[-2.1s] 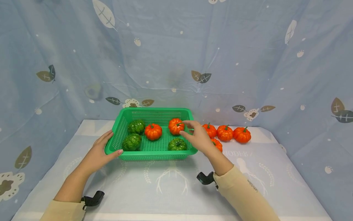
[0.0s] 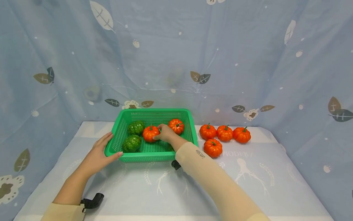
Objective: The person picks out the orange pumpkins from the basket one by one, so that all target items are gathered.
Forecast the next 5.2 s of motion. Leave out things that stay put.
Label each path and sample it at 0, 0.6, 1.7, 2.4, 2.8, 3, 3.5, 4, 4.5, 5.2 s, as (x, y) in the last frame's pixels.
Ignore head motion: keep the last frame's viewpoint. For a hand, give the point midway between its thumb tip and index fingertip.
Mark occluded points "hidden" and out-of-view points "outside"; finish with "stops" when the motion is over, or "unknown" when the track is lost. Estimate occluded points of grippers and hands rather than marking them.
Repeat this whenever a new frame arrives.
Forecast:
small orange pumpkin: (151, 134) (151, 134) (165, 124) (205, 130) (225, 136) (230, 139) (235, 147) (232, 149) stops
right hand: (153, 133) (151, 131) (166, 122) (207, 130) (228, 135) (232, 139) (237, 147) (234, 150) (234, 149) (236, 146)

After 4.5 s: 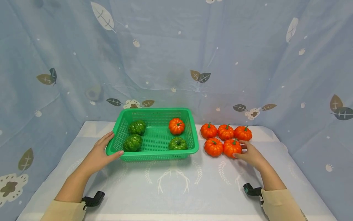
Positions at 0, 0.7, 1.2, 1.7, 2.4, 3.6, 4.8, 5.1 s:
small orange pumpkin: (176, 126) (176, 126) (176, 126) (176, 126) (176, 126) (173, 132) (179, 122) (191, 120)
right hand: (235, 149) (237, 145) (218, 129) (187, 119) (173, 119) (170, 128) (174, 118) (186, 116)

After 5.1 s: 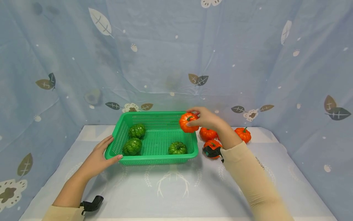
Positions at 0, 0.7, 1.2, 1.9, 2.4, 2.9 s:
small orange pumpkin: (189, 123) (221, 129) (240, 134) (254, 147) (251, 151) (250, 151)
right hand: (184, 118) (217, 124) (236, 128) (253, 142) (253, 145) (252, 146)

